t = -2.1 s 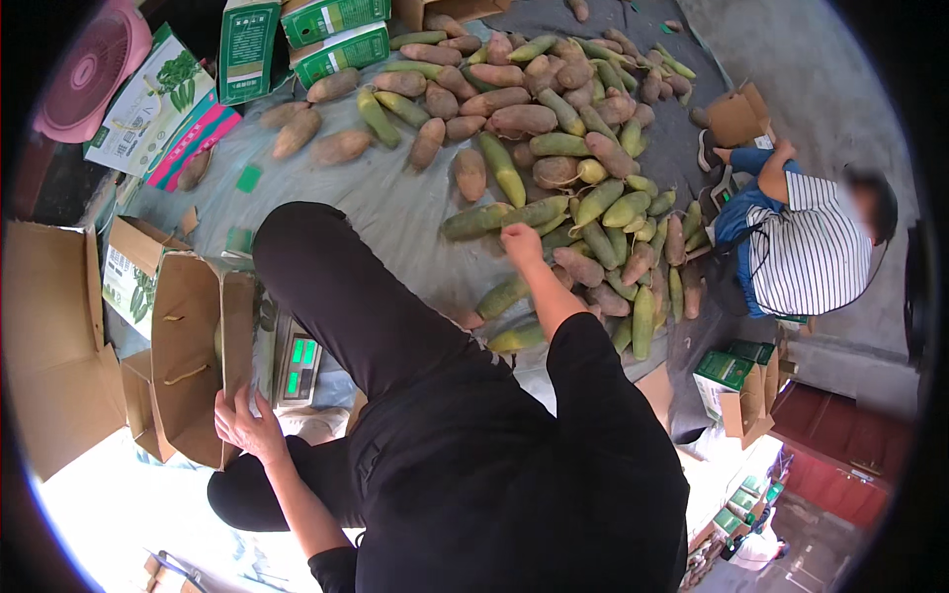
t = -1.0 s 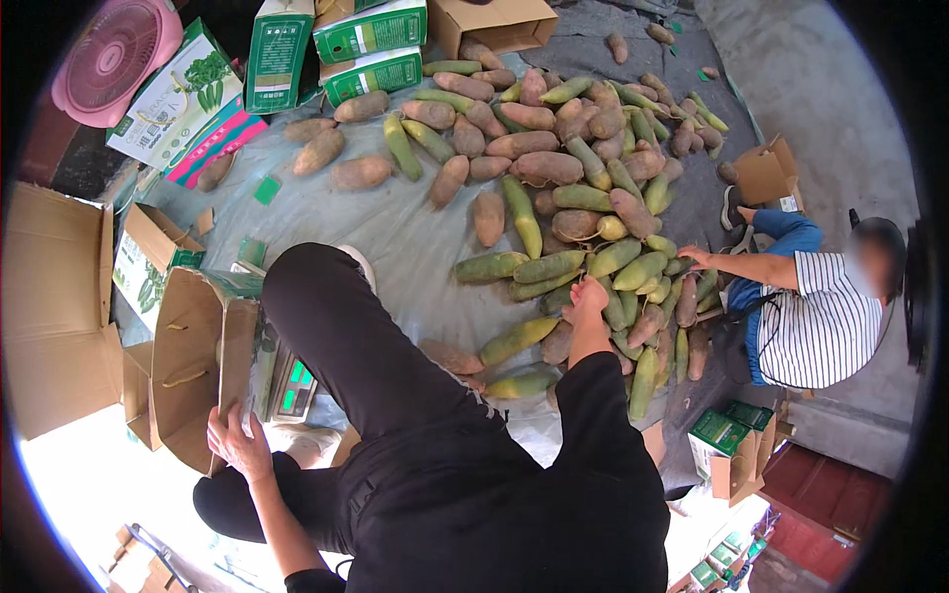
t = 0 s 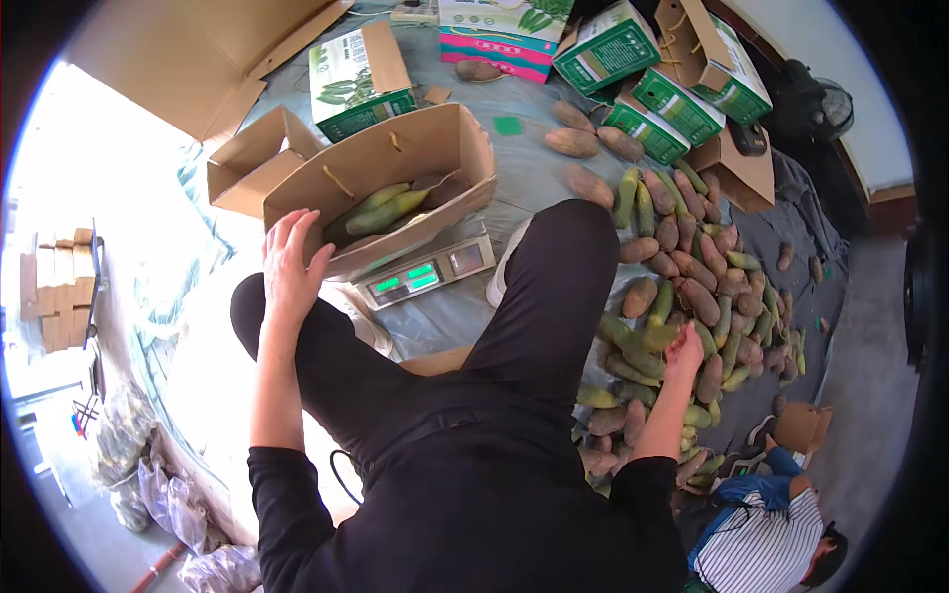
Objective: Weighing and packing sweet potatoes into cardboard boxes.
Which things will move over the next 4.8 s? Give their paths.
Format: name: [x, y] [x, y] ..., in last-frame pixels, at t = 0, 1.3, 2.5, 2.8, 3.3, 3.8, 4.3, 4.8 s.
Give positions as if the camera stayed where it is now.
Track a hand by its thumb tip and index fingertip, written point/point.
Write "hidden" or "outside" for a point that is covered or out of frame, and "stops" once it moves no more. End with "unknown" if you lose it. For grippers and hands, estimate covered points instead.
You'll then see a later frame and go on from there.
left hand: [326, 249]/[314, 214] [339, 240]/[331, 219] [314, 240]/[311, 223] [323, 236]/[321, 219] [329, 235]/[326, 220] [316, 233]/[316, 218] [305, 234]/[305, 222] [316, 235]/[316, 224]
right hand: [693, 323]/[684, 327] [620, 298]/[618, 299] [553, 371]/[552, 372] [561, 372]/[558, 373] [565, 370]/[561, 373] [557, 376]/[556, 377] [603, 383]/[601, 382] [629, 362]/[638, 351]

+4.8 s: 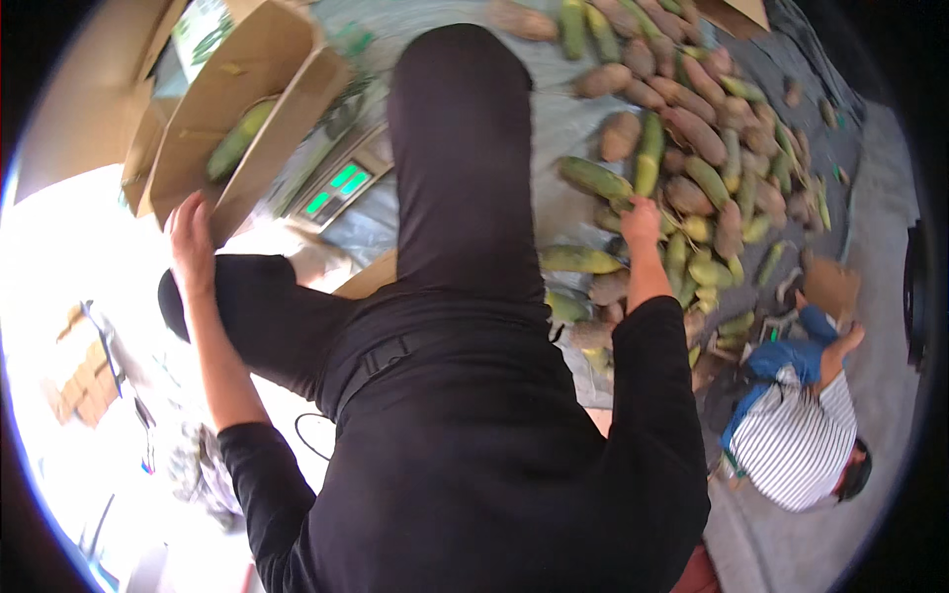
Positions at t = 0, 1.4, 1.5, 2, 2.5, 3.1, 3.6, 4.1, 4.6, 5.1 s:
green radish: [630, 208] [635, 89] [601, 29] [242, 99] hidden hidden hidden hidden [310, 95] [310, 95]
long yellow-green radish: [648, 153] [648, 153] [648, 153] [648, 153] [648, 153] [648, 153] [648, 153] [648, 153] [639, 149] [647, 111]
right hand: [623, 214]/[632, 200] [670, 95]/[687, 84] [664, 38]/[680, 24] outside [559, 224]/[565, 222] [551, 248]/[553, 249] [624, 196]/[634, 191] [620, 192]/[625, 184] [643, 193]/[644, 186] [712, 95]/[712, 87]

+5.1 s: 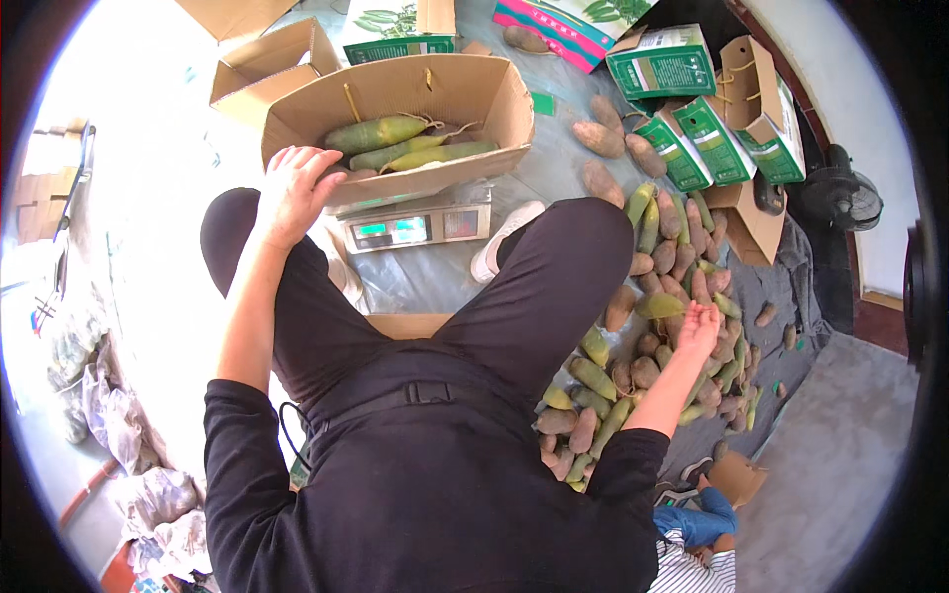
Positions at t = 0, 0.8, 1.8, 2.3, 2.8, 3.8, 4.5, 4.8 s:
cardboard gift box with yellow rope handles: [397, 130] [397, 130] [397, 130] [397, 130] [397, 130] [393, 122] [214, 199] [225, 299]
long yellow-green radish: [661, 305] [468, 42] [417, 110] [429, 114] [421, 129] [233, 294] stops
left hand: [338, 174]/[335, 155] [338, 176]/[333, 157] [336, 174]/[331, 155] [390, 117]/[386, 98] [337, 132]/[333, 114] [286, 160]/[286, 155] [177, 277]/[183, 277] [198, 376]/[202, 382]
right hand: [707, 308]/[710, 303] outside [569, 109]/[566, 103] [551, 109]/[550, 104] [551, 106]/[552, 104] [539, 103]/[550, 105] [283, 120]/[301, 114] [250, 188]/[261, 193]

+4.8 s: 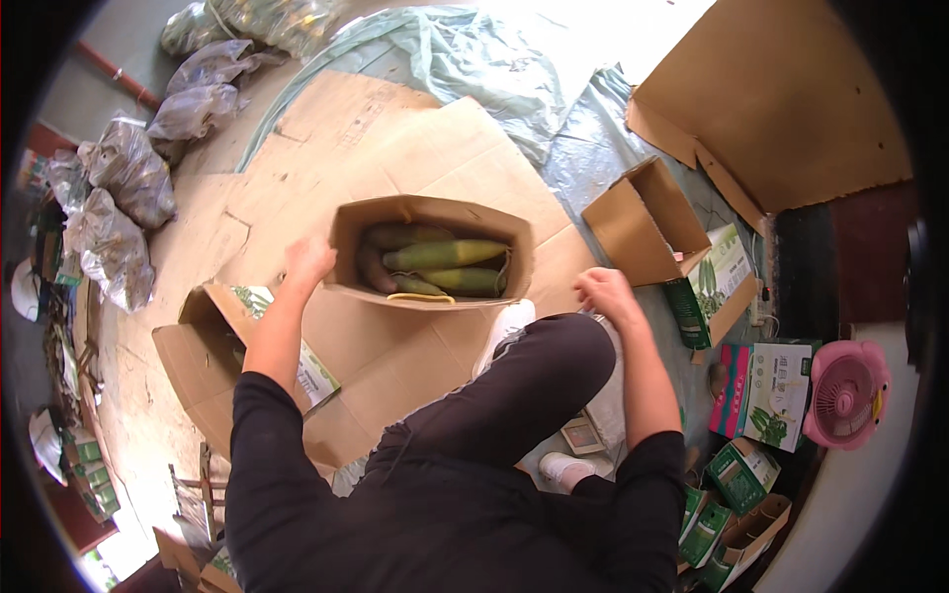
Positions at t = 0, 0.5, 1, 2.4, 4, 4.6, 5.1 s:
cardboard gift box with yellow rope handles: [430, 252] [406, 248] [392, 257] [317, 339] [394, 414] stops
left hand: [329, 246]/[321, 248] [415, 320]/[416, 279] [374, 304]/[380, 304] [365, 304]/[371, 288] [480, 283]/[482, 284] [623, 352]/[631, 342] [629, 339]/[626, 329]
right hand: [581, 280]/[577, 291] [632, 391]/[628, 393] [622, 404]/[619, 403] [603, 398]/[600, 395] [670, 392]/[668, 385] [687, 492]/[685, 491] [695, 538]/[697, 541]

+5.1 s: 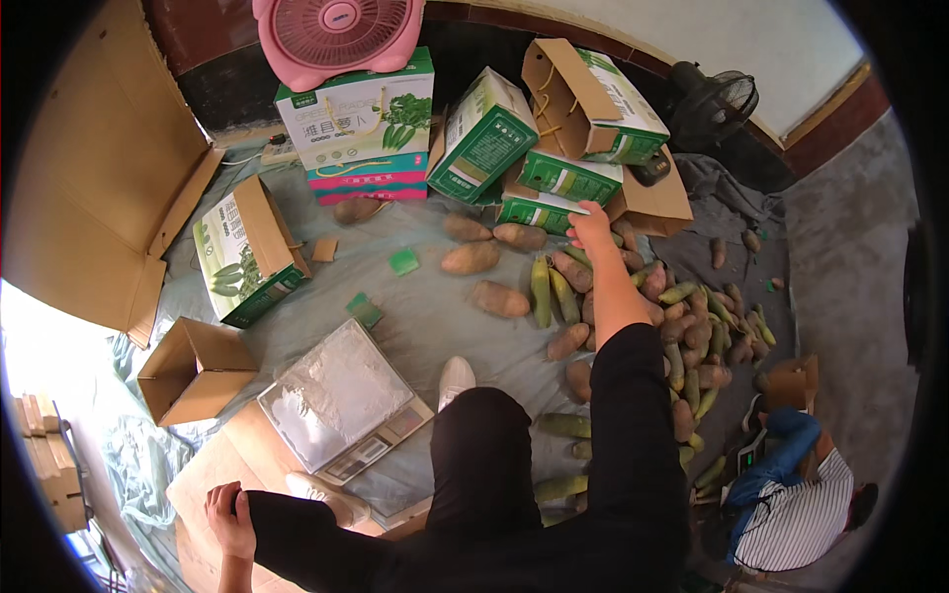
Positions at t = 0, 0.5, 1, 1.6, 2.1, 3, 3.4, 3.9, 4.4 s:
cardboard gift box with yellow rope handles: [593, 101] [593, 101] [587, 103] [612, 162] [617, 221] [311, 396] stops
left hand: [240, 495]/[237, 489] [242, 483]/[238, 478] [242, 479]/[239, 474] [245, 498]/[240, 492] [243, 477]/[238, 473] [222, 491]/[206, 476] [224, 495]/[209, 478] [336, 454]/[319, 427] [300, 420]/[295, 401]
right hand: [569, 215]/[578, 204] [580, 168]/[597, 162] [575, 156]/[594, 161] [630, 236]/[640, 242] [665, 317]/[664, 306] [393, 335]/[402, 333] [447, 301]/[450, 287] [537, 427]/[537, 427] [543, 483]/[541, 482]

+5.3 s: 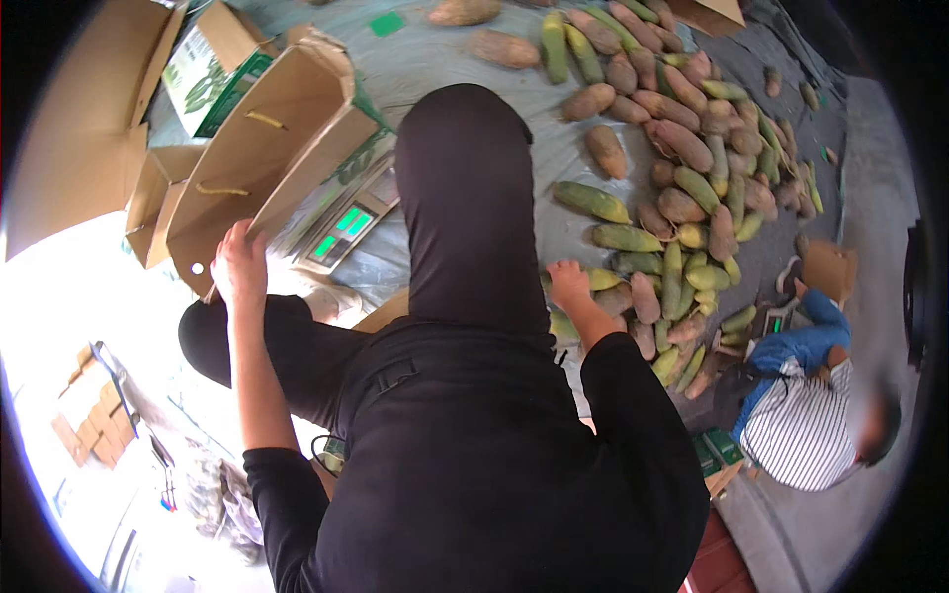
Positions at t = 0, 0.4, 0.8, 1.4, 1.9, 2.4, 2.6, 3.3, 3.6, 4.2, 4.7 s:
cardboard gift box with yellow rope handles: [271, 163] [269, 173] [283, 155] [268, 160] [273, 174] [279, 172] [280, 172] [277, 167] [281, 171] [281, 164] [260, 181]
green radish with a yellow end: [596, 279] [596, 279] [596, 279] [596, 279] [602, 217] [605, 130] [523, 25] [243, 179] [302, 178] hidden hidden
left hand: [258, 237]/[249, 224] [259, 238]/[251, 229] [264, 234]/[256, 226] [261, 234]/[253, 226] [266, 240]/[258, 235] [273, 238]/[265, 234] [274, 237]/[265, 234] [275, 232]/[267, 233] [281, 232]/[271, 234] [274, 237]/[263, 236] [272, 241]/[262, 244]
right hand: [557, 285]/[552, 270] [550, 288]/[545, 278] [589, 307]/[586, 289] [588, 313]/[583, 296] [582, 262]/[588, 240] [601, 141]/[620, 116] [587, 35]/outside [249, 152]/[261, 116] [277, 81]/[280, 64] [581, 239]/[583, 240] [540, 240]/[544, 248]

